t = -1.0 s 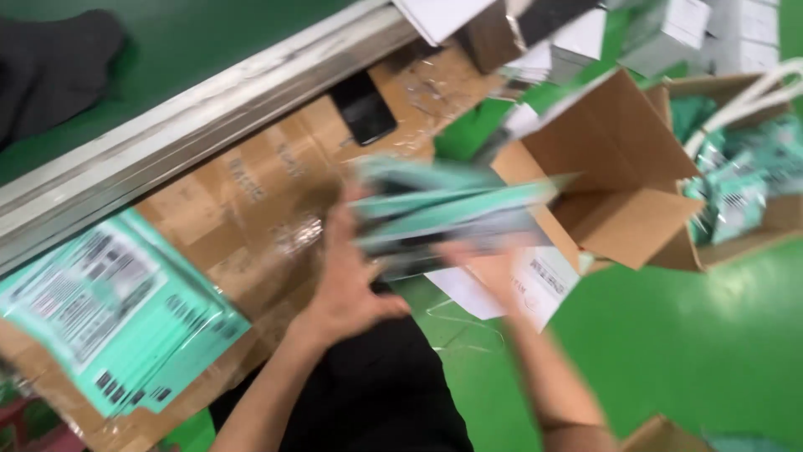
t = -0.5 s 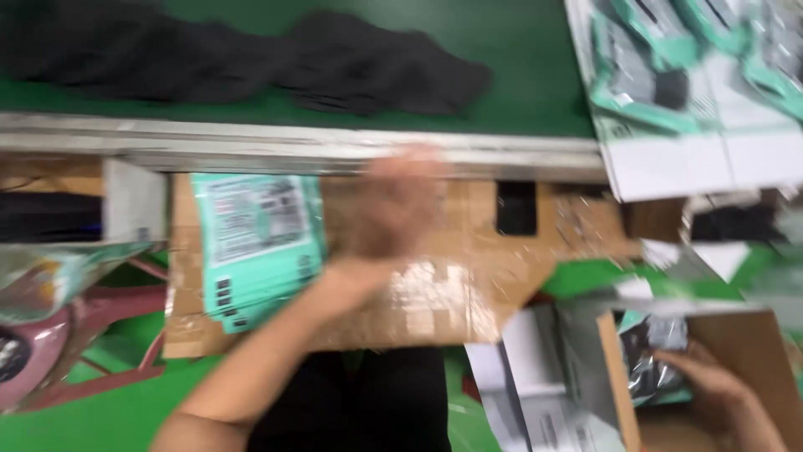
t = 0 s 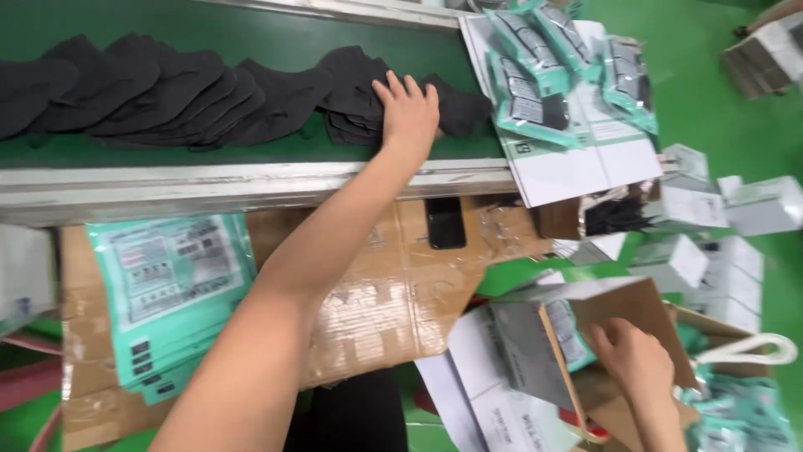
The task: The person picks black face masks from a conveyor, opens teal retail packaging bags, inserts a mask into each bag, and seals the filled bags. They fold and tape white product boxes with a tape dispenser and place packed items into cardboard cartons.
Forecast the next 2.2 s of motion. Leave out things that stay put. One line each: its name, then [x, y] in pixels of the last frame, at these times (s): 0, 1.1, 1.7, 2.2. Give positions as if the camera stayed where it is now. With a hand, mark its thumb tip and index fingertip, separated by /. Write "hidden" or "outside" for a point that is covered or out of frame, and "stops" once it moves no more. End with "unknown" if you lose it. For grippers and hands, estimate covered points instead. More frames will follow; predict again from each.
stack of black face masks: [366, 98] [359, 303] [379, 283] [354, 312]
left hand: [434, 128]/[430, 78] [341, 294]/[331, 258] [365, 306]/[349, 245] [355, 316]/[339, 259]
right hand: [593, 331]/[612, 327] [394, 289]/[403, 264] [399, 318]/[414, 256] [349, 323]/[393, 262]

